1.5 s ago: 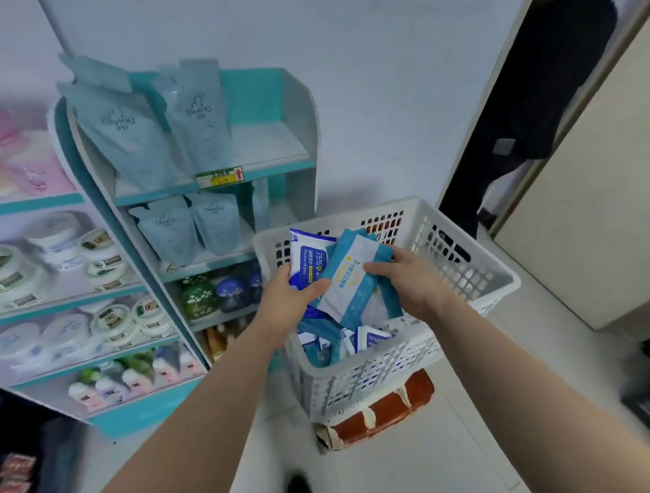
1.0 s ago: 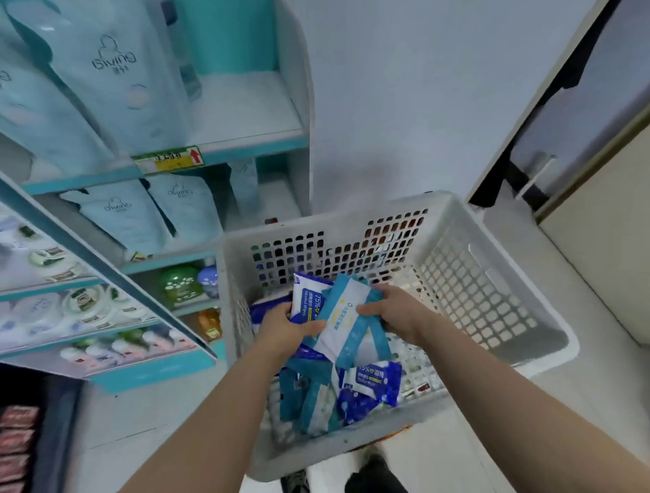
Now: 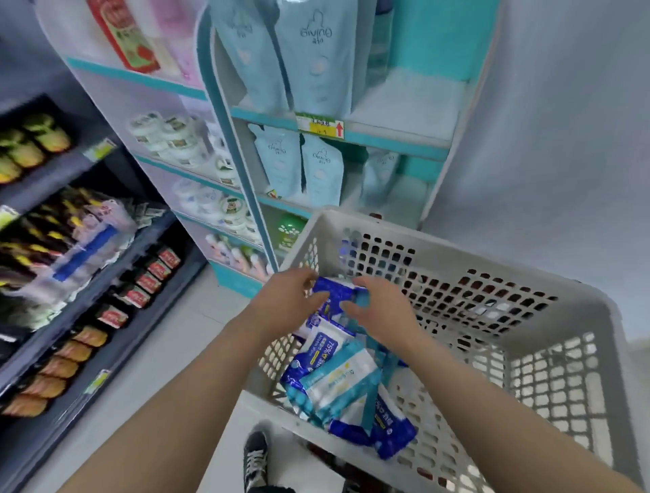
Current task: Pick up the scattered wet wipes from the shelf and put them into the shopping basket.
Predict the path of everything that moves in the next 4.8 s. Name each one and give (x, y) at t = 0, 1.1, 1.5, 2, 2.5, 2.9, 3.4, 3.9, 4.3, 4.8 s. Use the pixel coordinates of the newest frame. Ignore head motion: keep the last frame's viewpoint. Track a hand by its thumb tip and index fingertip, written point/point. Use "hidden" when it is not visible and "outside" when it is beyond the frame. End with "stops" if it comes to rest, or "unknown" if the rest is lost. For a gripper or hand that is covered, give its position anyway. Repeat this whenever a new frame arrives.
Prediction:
left hand: (323, 291)/(315, 279) outside outside outside outside outside outside outside outside outside
right hand: (341, 302)/(352, 283) outside outside outside outside outside outside outside outside outside

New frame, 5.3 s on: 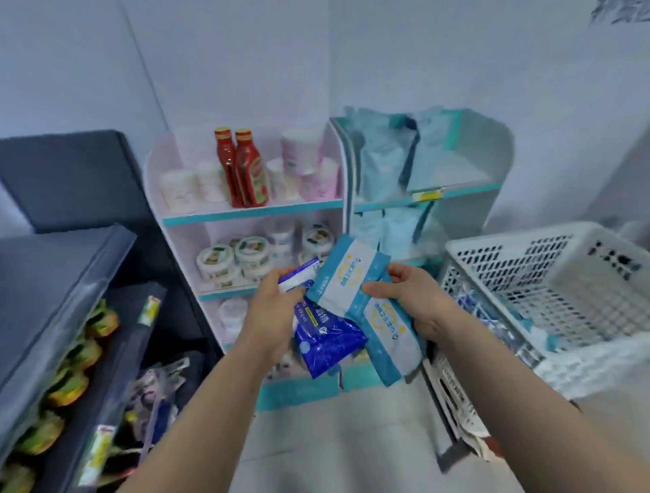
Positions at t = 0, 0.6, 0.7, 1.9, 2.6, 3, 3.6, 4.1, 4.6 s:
blue and teal wipe packs: (323, 325) (536, 291) (530, 293) (485, 327) (505, 359) stops
teal and white wipe packs: (369, 307) (593, 282) (582, 282) (508, 297) (557, 283) hidden hidden hidden hidden
left hand: (308, 289)/(305, 273) (526, 259)/(522, 252) (521, 261)/(516, 256) (484, 298)/(460, 295) (477, 243)/(465, 248) (324, 313)/(319, 330) outside unknown
right hand: (362, 291)/(361, 278) (583, 273)/(579, 265) (572, 274)/(569, 267) (498, 294)/(502, 287) (485, 249)/(469, 244) (344, 285)/(318, 268) outside outside outside

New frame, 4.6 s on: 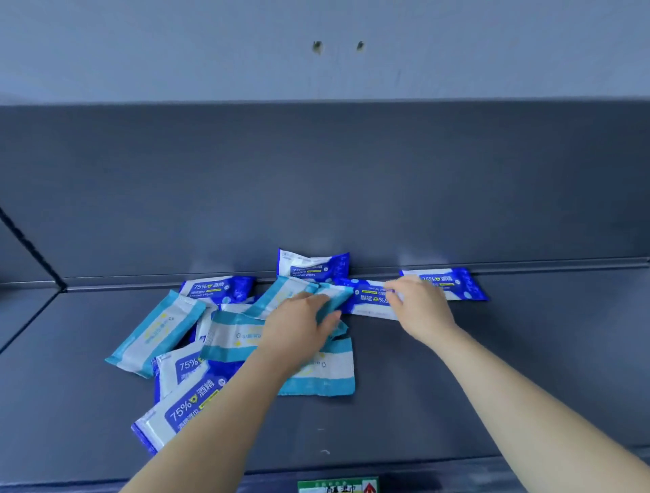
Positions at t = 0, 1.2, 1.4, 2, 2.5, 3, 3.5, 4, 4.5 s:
teal and white wipe packs: (300, 298) (388, 312) (412, 308) outside hidden hidden hidden hidden hidden
blue and white alcohol wipe packs: (378, 299) (422, 303) (455, 304) outside hidden hidden hidden hidden hidden
left hand: (335, 306)/(328, 295) (395, 313)/(369, 302) (411, 307)/(398, 288) outside unknown
right hand: (392, 291)/(379, 292) (406, 312)/(415, 282) (433, 310)/(442, 285) outside unknown

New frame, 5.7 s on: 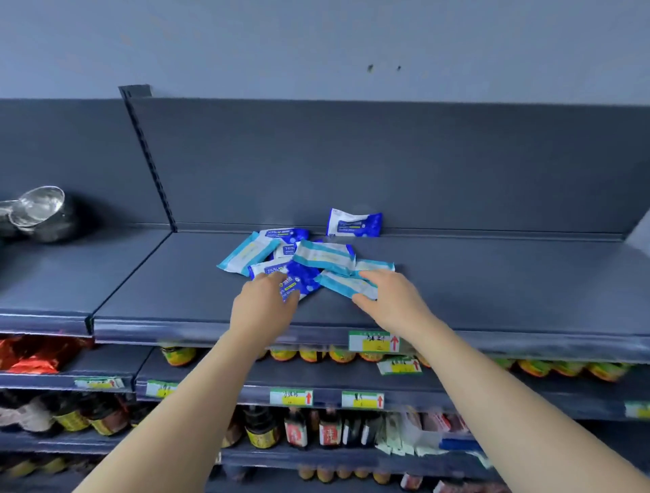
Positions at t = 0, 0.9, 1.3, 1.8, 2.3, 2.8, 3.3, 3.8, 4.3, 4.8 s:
blue and white alcohol wipe packs: (289, 282) (292, 278) (295, 268) (338, 269) (469, 313) hidden hidden hidden hidden hidden
teal and white wipe packs: (340, 269) (357, 282) (356, 280) (371, 284) (531, 335) hidden hidden hidden hidden hidden
left hand: (295, 288)/(282, 271) (300, 273)/(279, 257) (305, 259)/(297, 265) (348, 257)/(333, 259) (478, 306)/(466, 292) unknown
right hand: (353, 292)/(359, 270) (349, 277)/(371, 265) (352, 262)/(366, 272) (366, 273)/(364, 263) (492, 323)/(512, 316) unknown

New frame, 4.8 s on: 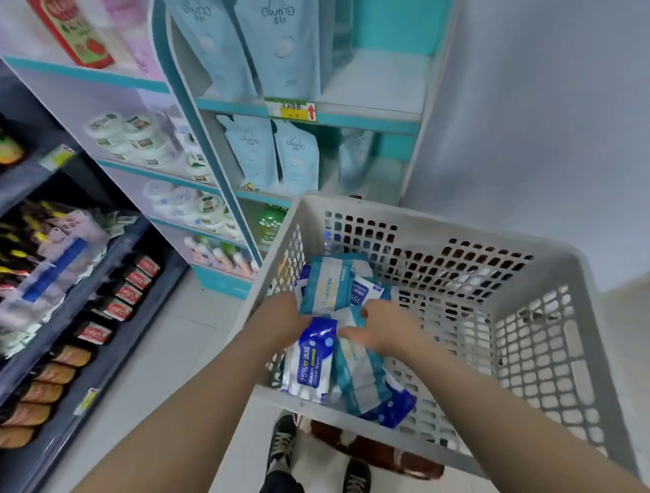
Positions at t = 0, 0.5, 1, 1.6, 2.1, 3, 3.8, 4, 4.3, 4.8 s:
blue and white alcohol wipe packs: (311, 358) (234, 359) hidden hidden hidden hidden hidden hidden hidden hidden
left hand: (309, 311)/(295, 308) (74, 233)/(69, 249) outside outside outside outside outside outside outside outside
right hand: (337, 327)/(363, 324) (82, 217)/(92, 189) outside outside outside outside outside outside outside outside

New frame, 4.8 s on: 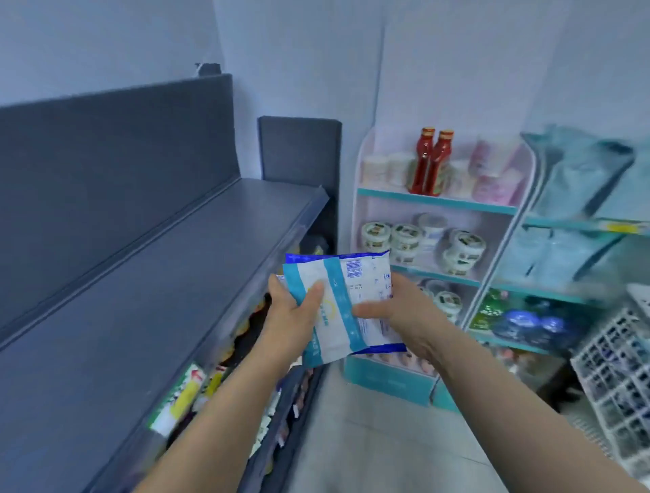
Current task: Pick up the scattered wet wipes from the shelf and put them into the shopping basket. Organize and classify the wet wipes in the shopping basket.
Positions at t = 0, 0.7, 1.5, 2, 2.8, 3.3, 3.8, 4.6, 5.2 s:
teal and white wipe pack: (324, 310) outside outside outside outside outside outside outside outside
white and blue alcohol wipe packs: (371, 302) outside outside outside outside stops
left hand: (318, 285)/(302, 281) outside outside outside outside/(644, 344) outside outside outside outside
right hand: (351, 314)/(350, 290) outside outside outside outside outside outside outside outside

